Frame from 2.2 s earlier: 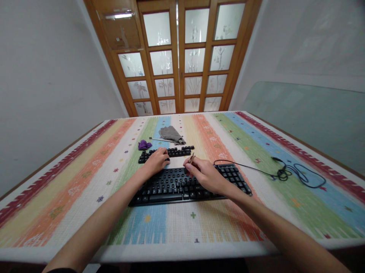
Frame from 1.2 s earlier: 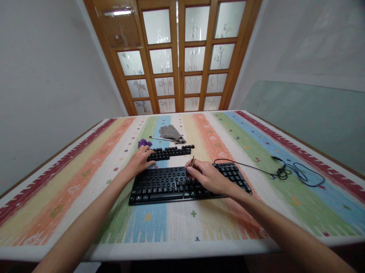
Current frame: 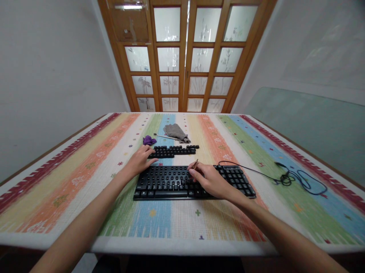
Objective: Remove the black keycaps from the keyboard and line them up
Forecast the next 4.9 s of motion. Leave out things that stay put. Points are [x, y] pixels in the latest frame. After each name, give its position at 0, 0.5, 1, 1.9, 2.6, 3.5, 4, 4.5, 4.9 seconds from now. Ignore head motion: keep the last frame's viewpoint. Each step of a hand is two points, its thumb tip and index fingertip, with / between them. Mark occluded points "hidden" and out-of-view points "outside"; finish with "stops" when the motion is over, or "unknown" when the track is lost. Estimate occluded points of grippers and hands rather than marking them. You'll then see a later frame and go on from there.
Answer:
keycap puller: [194, 165] [188, 169] [185, 158] [199, 160] [202, 158] [203, 159] [202, 165] [190, 164] [192, 156]
black keycap: hidden hidden [184, 171] [192, 170] [177, 157] stops
black keycap: hidden hidden hidden hidden hidden hidden hidden [189, 179] [191, 169]
left hand: [158, 159]/[156, 155] [166, 197]/[169, 187] [167, 198]/[169, 186] [188, 186]/[185, 175] [177, 160]/[177, 161] [177, 157]/[176, 157] [175, 168]/[176, 166] [177, 182]/[180, 177] [178, 181]/[180, 176]
right hand: [190, 170]/[190, 176] [184, 174]/[184, 178] [182, 161]/[185, 168] [194, 165]/[192, 171] [197, 163]/[196, 169] [198, 164]/[195, 169] [198, 169]/[197, 173] [186, 169]/[187, 174] [188, 159]/[190, 166]

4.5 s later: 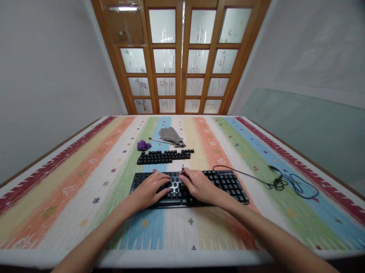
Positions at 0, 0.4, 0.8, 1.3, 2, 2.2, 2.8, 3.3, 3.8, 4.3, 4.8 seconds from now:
keycap puller: [183, 171] [185, 163] [191, 161] [195, 162] [200, 165] [200, 165] [201, 169] [195, 176] [189, 165] [199, 159] [203, 162]
black keycap: [182, 187] [185, 177] [186, 172] [179, 177] [175, 161] stops
black keycap: hidden hidden hidden hidden hidden hidden hidden hidden [189, 180] [193, 169] [188, 175]
left hand: [170, 189]/[174, 184] [171, 189]/[174, 183] [185, 189]/[185, 173] [181, 180]/[180, 177] [174, 163]/[174, 165] [173, 162]/[174, 164] [171, 162]/[174, 160] [162, 163]/[164, 158] [162, 163]/[163, 158] [187, 185]/[192, 165] [190, 182]/[187, 177]
right hand: [180, 177]/[181, 181] [181, 166]/[183, 173] [187, 165]/[186, 170] [190, 166]/[190, 171] [195, 170]/[194, 176] [195, 170]/[194, 176] [197, 174]/[196, 180] [191, 180]/[190, 185] [186, 169]/[188, 176] [195, 162]/[191, 166] [197, 165]/[195, 169]

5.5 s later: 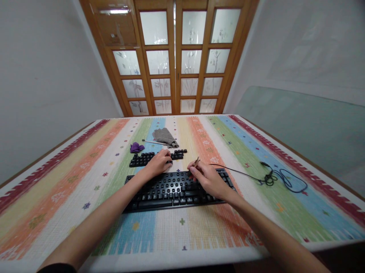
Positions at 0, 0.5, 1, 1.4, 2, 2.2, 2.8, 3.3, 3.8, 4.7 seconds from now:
keycap puller: [196, 163] [197, 164] [196, 167] [194, 173] [184, 170] [184, 168] [188, 164] [189, 164] stops
black keycap: hidden hidden hidden hidden [184, 186] [184, 184] [186, 177] stops
left hand: [171, 164]/[171, 165] [171, 163]/[171, 162] [172, 163]/[171, 164] [171, 162]/[171, 163] [169, 163]/[169, 161] [167, 163]/[167, 163] [169, 162]/[169, 163] [169, 162]/[169, 163] [171, 163]/[171, 162] [174, 157]/[174, 159]
right hand: [190, 168]/[190, 173] [191, 170]/[191, 176] [192, 174]/[191, 179] [190, 177]/[189, 182] [181, 176]/[182, 181] [181, 173]/[184, 179] [185, 168]/[187, 175] stops

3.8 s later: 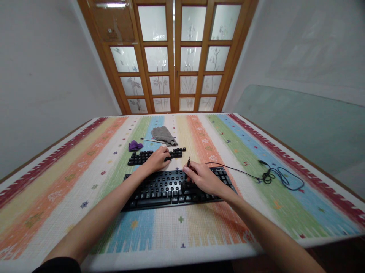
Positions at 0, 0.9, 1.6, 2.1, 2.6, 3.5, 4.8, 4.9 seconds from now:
left hand: [169, 161]/[170, 161] [173, 155]/[173, 157] [172, 156]/[173, 157] [172, 156]/[173, 157] [174, 156]/[177, 156] [168, 162]/[168, 159] stops

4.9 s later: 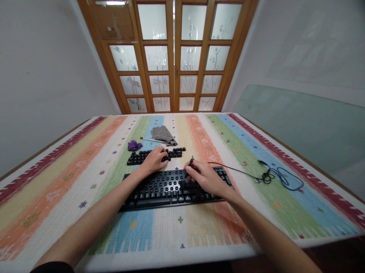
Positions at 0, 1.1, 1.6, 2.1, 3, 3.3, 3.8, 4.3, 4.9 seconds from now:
keycap puller: [190, 162] [195, 165] [193, 163] [200, 162] stops
black keycap: [186, 174] [187, 172] [175, 176] [173, 159] [172, 159] [172, 158] hidden hidden hidden
left hand: [166, 160]/[167, 159] [180, 185]/[179, 179] [177, 179]/[176, 176] [173, 162]/[174, 161] [172, 160]/[172, 161] [172, 159]/[173, 159] [163, 151]/[164, 152] [166, 151]/[167, 154] [166, 151]/[166, 154]
right hand: [186, 168]/[186, 174] [191, 167]/[186, 170] [189, 163]/[185, 168] [197, 162]/[192, 166] [197, 163]/[192, 168] stops

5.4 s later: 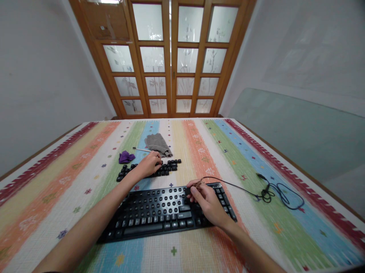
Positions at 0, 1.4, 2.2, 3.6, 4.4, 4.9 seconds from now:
left hand: [160, 165]/[161, 168] [159, 165]/[162, 168] [156, 160]/[163, 161] [162, 165]/[163, 164] [162, 165]/[161, 167] [162, 165]/[162, 167]

